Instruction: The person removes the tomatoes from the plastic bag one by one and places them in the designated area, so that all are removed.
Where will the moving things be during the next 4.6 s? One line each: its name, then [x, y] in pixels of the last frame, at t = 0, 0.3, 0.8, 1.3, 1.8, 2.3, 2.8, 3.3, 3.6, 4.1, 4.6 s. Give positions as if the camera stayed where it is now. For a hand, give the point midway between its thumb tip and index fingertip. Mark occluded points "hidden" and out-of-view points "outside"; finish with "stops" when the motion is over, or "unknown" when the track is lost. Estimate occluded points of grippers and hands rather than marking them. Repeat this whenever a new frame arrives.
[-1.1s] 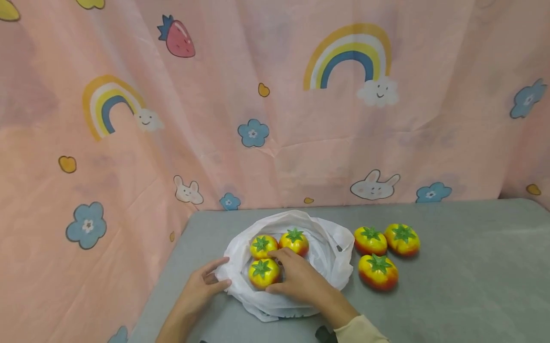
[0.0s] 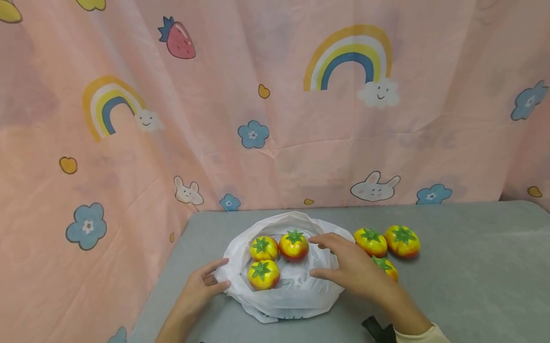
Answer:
yellow-red tomato with green stem: [402, 241] [402, 241] [402, 241] [402, 241] [402, 240] [404, 240] [406, 235] [404, 229] [403, 230] [394, 227] [377, 229]
right hand: [315, 255] [336, 248] [373, 234] [400, 235] [405, 237] [407, 238] [409, 233] [408, 226] [407, 227] [398, 225] [380, 227]

